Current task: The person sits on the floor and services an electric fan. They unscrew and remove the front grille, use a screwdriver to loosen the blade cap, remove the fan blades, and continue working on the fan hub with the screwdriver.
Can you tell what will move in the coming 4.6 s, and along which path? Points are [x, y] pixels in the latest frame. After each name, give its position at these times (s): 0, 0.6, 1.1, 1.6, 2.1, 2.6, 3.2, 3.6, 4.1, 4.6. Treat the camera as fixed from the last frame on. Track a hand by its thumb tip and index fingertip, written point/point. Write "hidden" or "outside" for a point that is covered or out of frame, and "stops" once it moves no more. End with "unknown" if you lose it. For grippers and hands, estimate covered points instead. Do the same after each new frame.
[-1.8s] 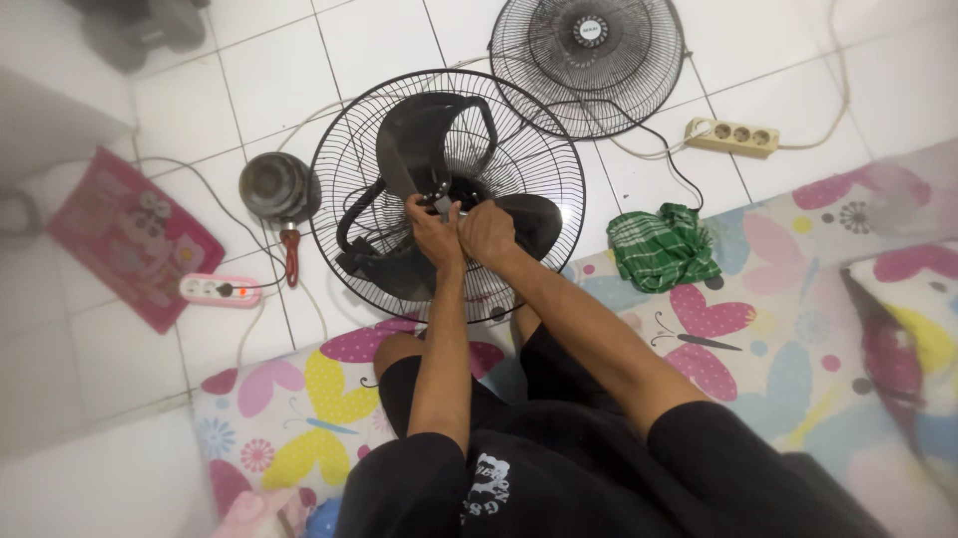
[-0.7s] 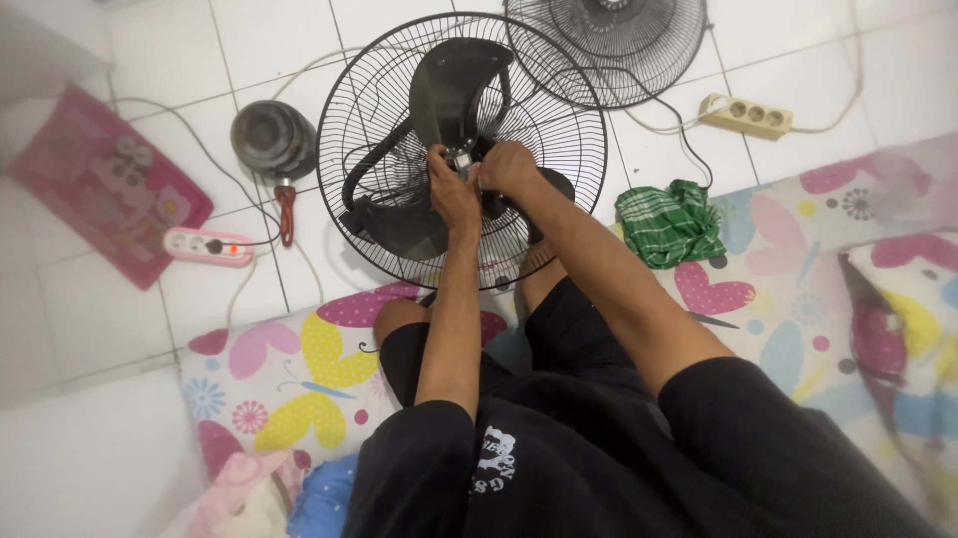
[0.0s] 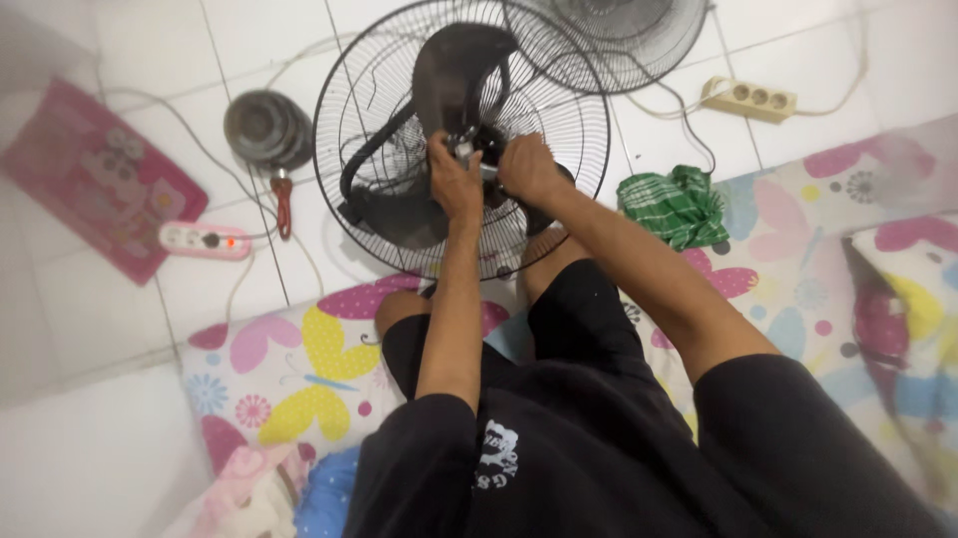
black-handled screwdriver: [493, 170] [481, 164] [488, 168] [476, 159] [476, 175] [479, 169] [473, 156] [489, 167] [484, 163] [478, 164]
right hand: [501, 147]/[512, 143] [484, 168]/[483, 155] [497, 131]/[509, 123] [482, 162]/[479, 146] [477, 165]/[498, 157] [493, 153]/[496, 152] [492, 163]/[488, 147] [504, 159]/[510, 154] [492, 158]/[491, 145] [485, 147]/[501, 138]

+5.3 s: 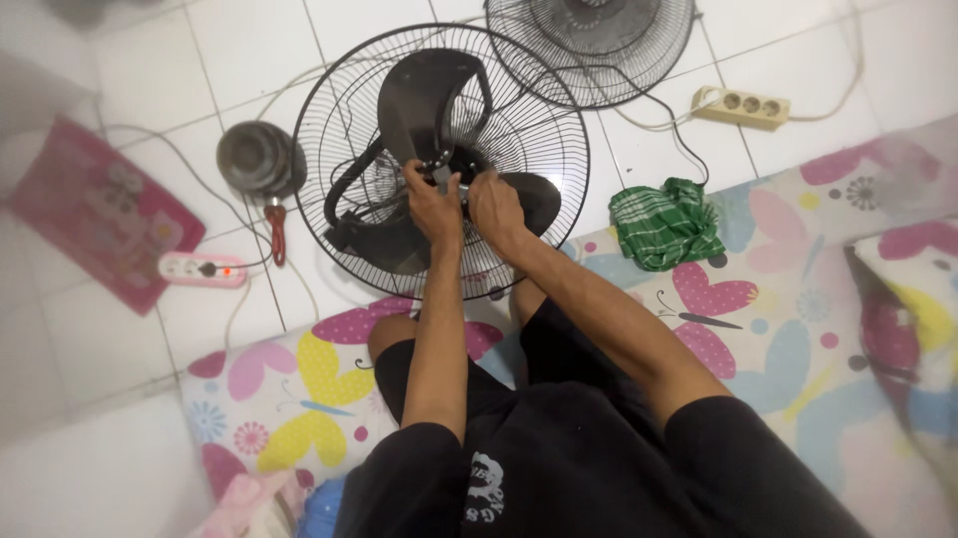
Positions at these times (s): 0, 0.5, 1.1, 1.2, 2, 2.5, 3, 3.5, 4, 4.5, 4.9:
black-handled screwdriver: [465, 191] [472, 190] [481, 191] [482, 190] [486, 191] [497, 200] [496, 201] [490, 207] [487, 199] [490, 200] [486, 192]
left hand: [460, 171]/[417, 155] [464, 169]/[424, 151] [471, 171]/[434, 146] [469, 173]/[436, 148] [480, 159]/[510, 160] [494, 161]/[512, 167] [488, 171]/[504, 181] [484, 184]/[505, 186] [477, 160]/[499, 170] stops
right hand: [478, 186]/[490, 170] [481, 183]/[486, 167] [490, 187]/[494, 173] [490, 181]/[492, 172] [483, 175]/[481, 165] [491, 181]/[482, 207] [482, 210]/[500, 218] [496, 197]/[487, 203] [475, 198]/[492, 186] [497, 210]/[482, 188] [487, 207]/[484, 197]

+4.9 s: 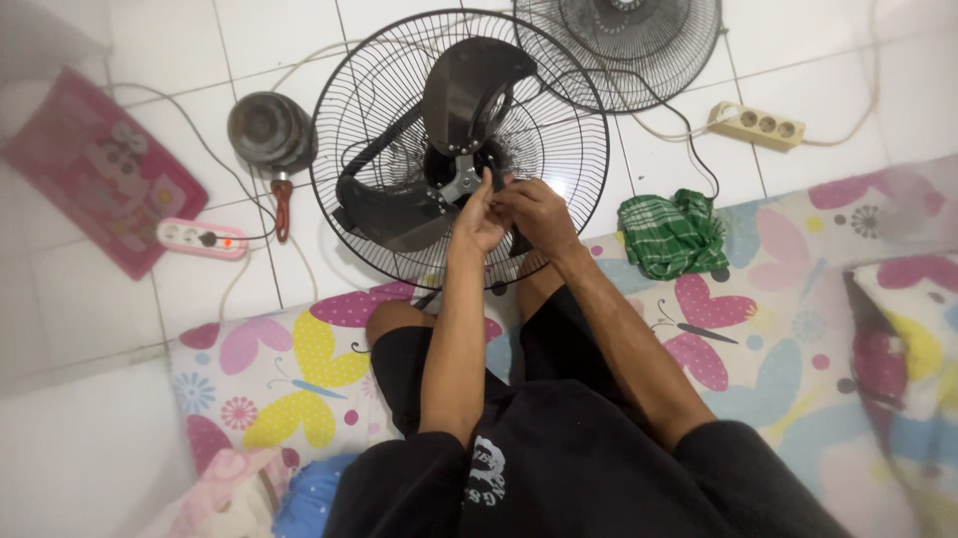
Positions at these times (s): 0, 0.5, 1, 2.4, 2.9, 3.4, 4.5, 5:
black-handled screwdriver: [498, 187] [500, 195] [499, 204] [607, 202] [589, 262] [585, 274] [621, 143] [569, 124]
small screw: hidden hidden hidden [681, 158] [639, 189] [637, 187] hidden hidden
left hand: [494, 160]/[516, 164] [497, 173]/[512, 170] [505, 172]/[510, 183] [617, 207]/[608, 215] [602, 258]/[584, 273] [596, 275]/[578, 284] [362, 229]/[364, 220] [452, 143]/[401, 107]
right hand: [499, 202]/[497, 191] [493, 163]/[473, 151] [486, 163]/[471, 156] [684, 144]/[686, 142] [636, 179]/[641, 177] [638, 177]/[648, 173] [591, 132]/[622, 116] [536, 140]/[562, 100]

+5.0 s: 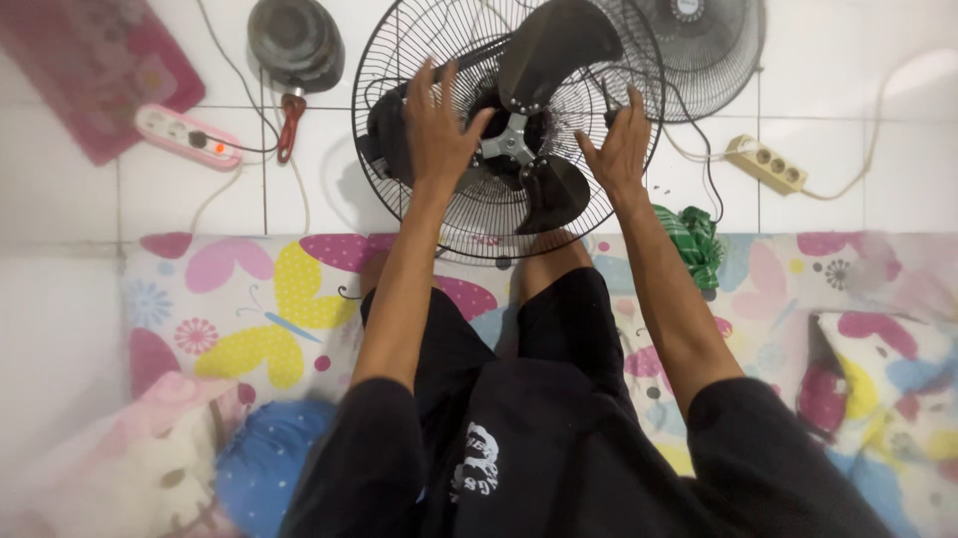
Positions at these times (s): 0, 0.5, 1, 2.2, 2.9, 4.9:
black electric fan with blades and rear grille: [509, 123] [509, 117] [505, 114] [490, 101] [502, 108] [484, 83]
black-handled screwdriver: [611, 115] [609, 109] [539, 88] [627, 164] [648, 94] outside
right hand: [573, 124]/[612, 90] [584, 119]/[620, 77] [538, 91]/[542, 86] [592, 159]/[598, 161] [628, 112]/[640, 112] outside

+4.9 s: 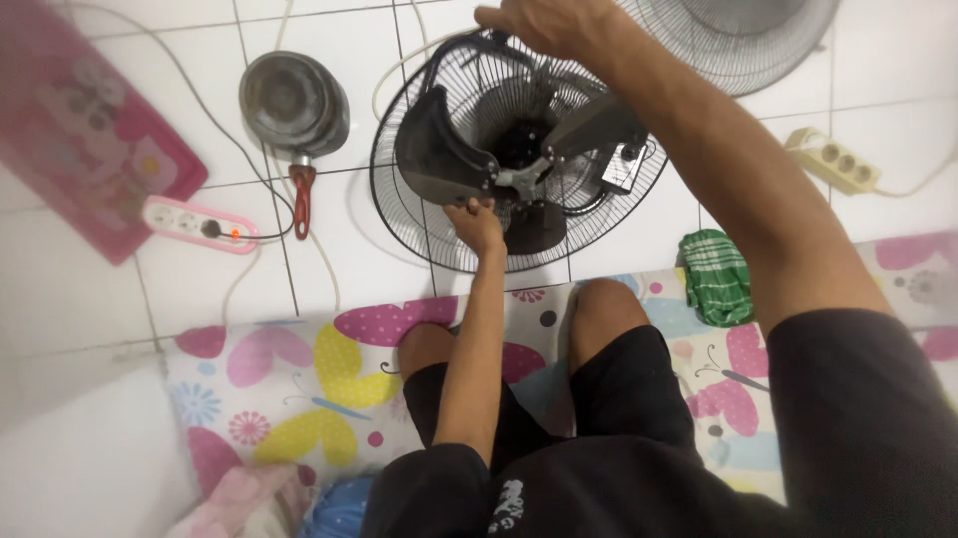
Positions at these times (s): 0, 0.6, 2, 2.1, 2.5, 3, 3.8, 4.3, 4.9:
black-handled screwdriver: [498, 30] [568, 140] [516, 158] [516, 157] [515, 161] [519, 157] stops
left hand: [476, 195]/[452, 180] [442, 148]/[421, 147] [435, 162]/[430, 163] [436, 163]/[427, 153] [436, 169]/[430, 163] [445, 153]/[437, 148] [490, 160]/[492, 102] [495, 162]/[496, 102] [493, 169]/[495, 106]
right hand: [489, 18]/[491, 7] [581, 140]/[571, 120] [520, 154]/[503, 167] [521, 154]/[501, 169] [518, 154]/[499, 172] [523, 150]/[502, 169] [518, 146]/[499, 164] stops

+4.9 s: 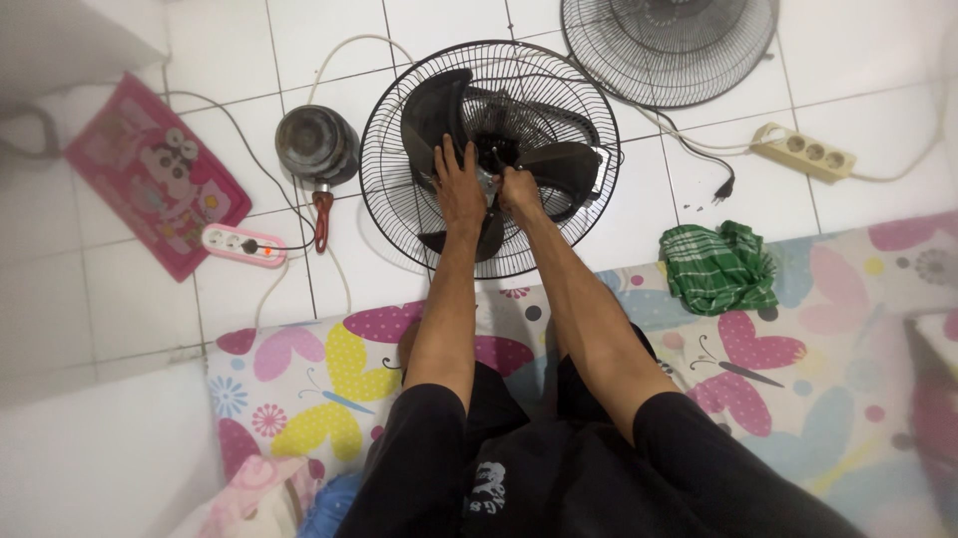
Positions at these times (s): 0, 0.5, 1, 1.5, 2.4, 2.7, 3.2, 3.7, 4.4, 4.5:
left hand: [475, 180]/[470, 126] [486, 174]/[474, 126] [480, 173]/[471, 129] [482, 172]/[475, 126] [464, 179]/[469, 129] [466, 175]/[475, 127] [482, 160]/[489, 118] [464, 176]/[477, 132] stops
right hand: [499, 155]/[484, 172] [502, 153]/[485, 171] [499, 160]/[482, 177] [498, 151]/[477, 162] [492, 155]/[501, 157] [500, 149]/[489, 154] [497, 153]/[505, 159] [500, 137]/[484, 146] [487, 157]/[497, 155] [493, 154]/[502, 157]

